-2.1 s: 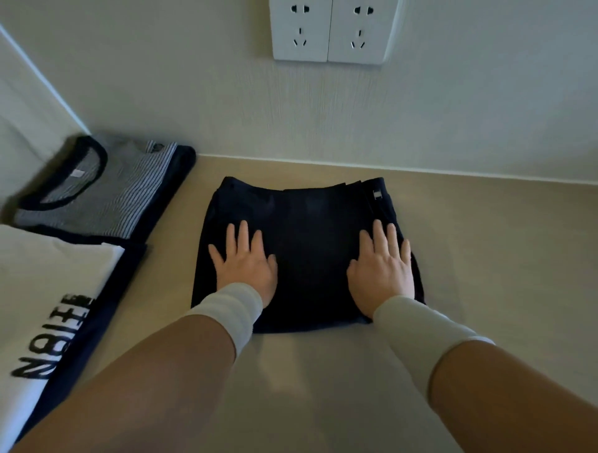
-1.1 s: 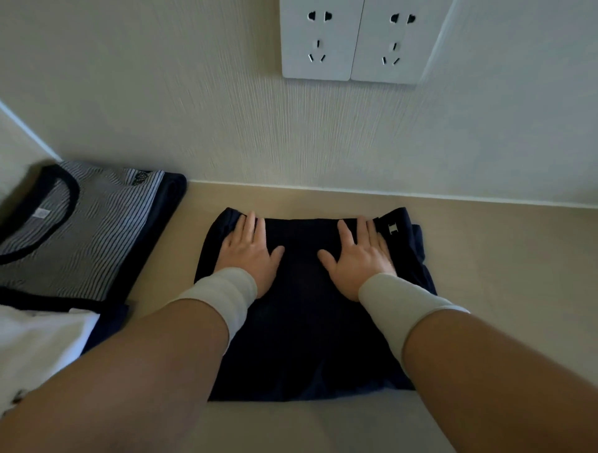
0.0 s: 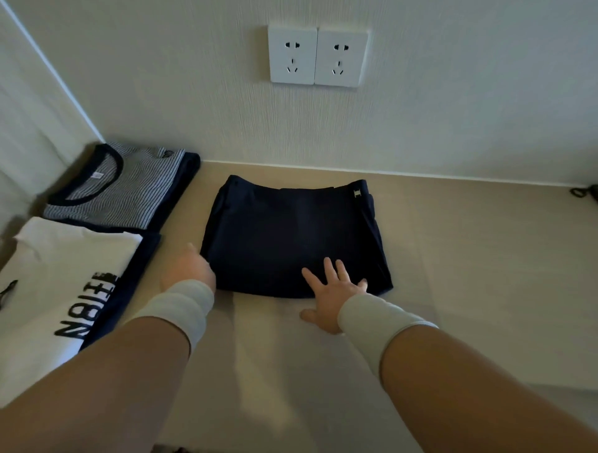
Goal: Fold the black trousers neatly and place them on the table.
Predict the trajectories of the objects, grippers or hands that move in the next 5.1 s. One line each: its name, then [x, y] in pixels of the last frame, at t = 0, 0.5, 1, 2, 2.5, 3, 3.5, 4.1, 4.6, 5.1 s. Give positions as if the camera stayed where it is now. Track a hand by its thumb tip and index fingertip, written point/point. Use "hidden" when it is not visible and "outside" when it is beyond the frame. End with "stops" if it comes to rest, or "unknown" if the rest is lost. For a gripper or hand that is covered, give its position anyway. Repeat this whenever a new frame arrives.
folded black trousers: [294, 238] [294, 238] [294, 238] [294, 238] [294, 238] [294, 238] [294, 238] [294, 238] [331, 291] [518, 268]
folded white printed T-shirt with navy garment: [56, 294] [56, 294] [56, 294] [80, 303] [165, 271] [155, 247] [276, 228] [275, 241] [334, 229] [514, 218]
left hand: [198, 262]/[184, 248] [253, 286]/[254, 270] [214, 312]/[211, 288] outside [58, 328]/[64, 348] [52, 240]/[59, 259] [218, 215]/[204, 232] [225, 244]/[183, 260] [300, 236]/[269, 227] [469, 221]/[430, 209]
right hand: [303, 308]/[306, 266] [306, 307]/[316, 262] [288, 285]/[303, 271] [42, 276]/[71, 273] [170, 245]/[189, 238] [181, 192]/[182, 197] [333, 237]/[339, 235] [349, 237]/[357, 216] [365, 235]/[366, 221] [554, 229]/[543, 219]

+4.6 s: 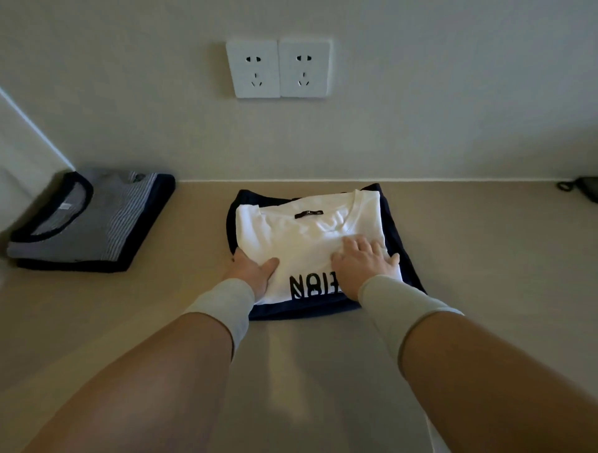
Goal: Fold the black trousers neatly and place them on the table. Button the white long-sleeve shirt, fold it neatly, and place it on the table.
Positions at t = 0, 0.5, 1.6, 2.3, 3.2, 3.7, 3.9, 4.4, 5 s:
folded black trousers: [313, 311] [495, 278] [466, 262] stops
folded white printed T-shirt with navy garment: [313, 245] [512, 217] [583, 214] stops
white long-sleeve shirt: outside outside outside outside outside outside outside outside [290, 304]
left hand: [278, 255]/[246, 247] [453, 226]/[413, 216] [464, 226]/[434, 193] [45, 432]/[2, 394] outside unknown
right hand: [343, 250]/[346, 234] [541, 229]/[529, 218] [490, 215]/[493, 195] [58, 427]/[83, 361] outside unknown

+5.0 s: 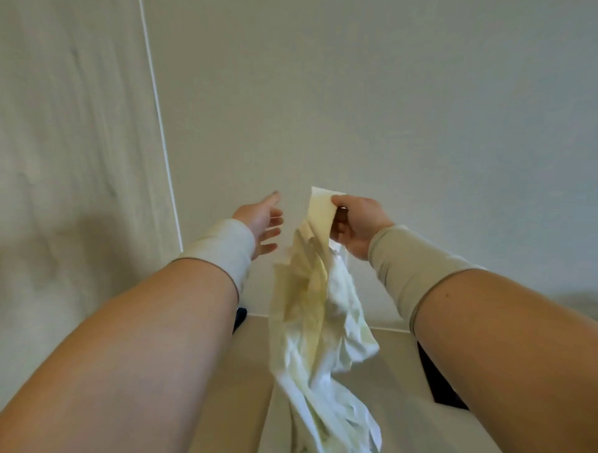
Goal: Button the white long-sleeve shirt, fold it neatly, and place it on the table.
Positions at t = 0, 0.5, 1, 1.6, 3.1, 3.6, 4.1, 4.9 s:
white long-sleeve shirt: [318, 336] [308, 312] [265, 315] [246, 296] [212, 308] [268, 329] [278, 379] [289, 375]
left hand: [282, 194]/[285, 217] [256, 197]/[258, 205] [228, 205]/[229, 203] [182, 166]/[165, 159] [144, 46]/[108, 64] [259, 220]/[234, 214] [264, 345]/[252, 346] [284, 353]/[293, 354]
right hand: [331, 204]/[329, 207] [310, 155]/[309, 167] [303, 169]/[306, 157] [313, 186]/[312, 201] [264, 124]/[289, 125] [316, 253]/[323, 257] [305, 354]/[298, 356] [305, 345]/[300, 343]

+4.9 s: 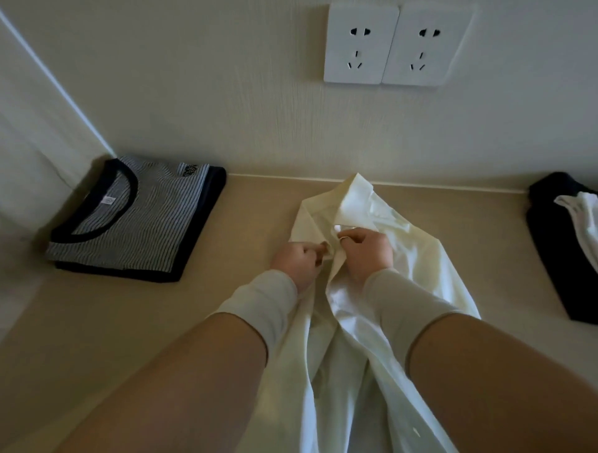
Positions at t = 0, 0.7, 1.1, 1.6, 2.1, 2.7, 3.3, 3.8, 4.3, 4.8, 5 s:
white long-sleeve shirt: [341, 327] [362, 321] [358, 323] [359, 327] [359, 324] [358, 324] [356, 324] [353, 321] [354, 319] [355, 323] [354, 327]
left hand: [310, 255]/[323, 252] [336, 236]/[335, 244] [333, 237]/[331, 239] [331, 240]/[335, 239] [333, 236]/[332, 237] [331, 238]/[332, 237] [327, 240]/[333, 238] [327, 237]/[331, 239] [332, 234]/[331, 233] [332, 233]/[332, 232] [322, 217]/[324, 217]
right hand: [347, 239]/[336, 234] [353, 242]/[344, 240] [342, 234]/[346, 232] [341, 242]/[337, 229] [347, 237]/[343, 234] [343, 235]/[339, 231] [342, 237]/[334, 235] [336, 239]/[334, 235] [340, 237]/[337, 232] [341, 234]/[337, 230] [343, 213]/[336, 214]

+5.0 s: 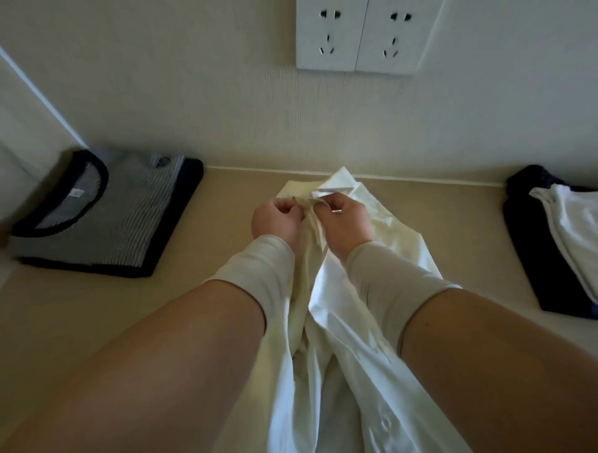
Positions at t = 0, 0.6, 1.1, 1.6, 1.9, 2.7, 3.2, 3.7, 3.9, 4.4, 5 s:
white long-sleeve shirt: [327, 318] [344, 342] [338, 420] [328, 418] [330, 414] [337, 427] outside [328, 366] [319, 348] [317, 344] [316, 379]
left hand: [297, 206]/[298, 206] outside [313, 26]/[321, 28] [337, 77]/[346, 67] [341, 74]/[353, 68] [342, 106]/[355, 86] [359, 39]/[379, 31] [286, 185]/[290, 177] [272, 258]/[273, 242] [267, 242]/[262, 243] [285, 304]/[267, 301]
right hand: [317, 202]/[310, 203] outside [360, 66]/[347, 77] [366, 78]/[352, 79] [360, 60]/[346, 78] [388, 77]/[371, 90] [378, 72]/[378, 61] [354, 242]/[367, 224] [334, 266]/[352, 239] [397, 257]/[393, 255] [347, 300]/[370, 312]

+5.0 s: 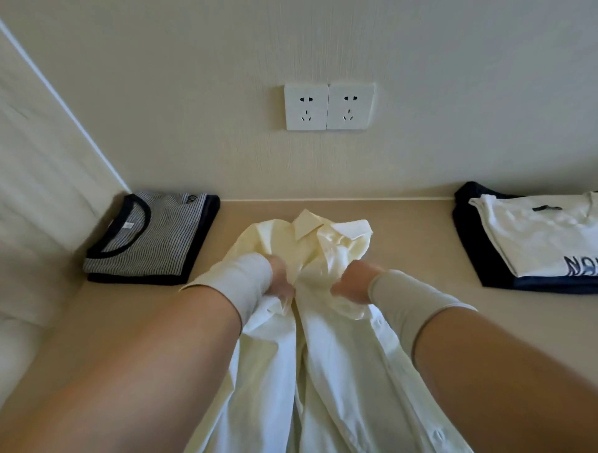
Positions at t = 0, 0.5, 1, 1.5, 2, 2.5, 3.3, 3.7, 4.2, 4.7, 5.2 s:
white long-sleeve shirt: [313, 336] [313, 325] [314, 313] [316, 313] [322, 323] [322, 332] [326, 335] [327, 333] [324, 327] stops
left hand: [289, 290]/[276, 291] [291, 256]/[288, 263] [308, 250]/[311, 254] [305, 254]/[308, 258] [322, 241]/[325, 240] [326, 245]/[331, 250] [327, 249]/[333, 249] [330, 249]/[329, 249] [332, 241]/[331, 244] [328, 249]/[326, 245] [327, 248]/[326, 249]
right hand: [333, 286]/[350, 293] [322, 258]/[331, 244] [343, 257]/[339, 260] [338, 249]/[333, 250] [334, 235]/[333, 238] [344, 230]/[337, 238] [338, 250]/[335, 253] [340, 254]/[338, 255] [335, 248]/[335, 249] [340, 250]/[336, 253] [340, 251]/[338, 253]

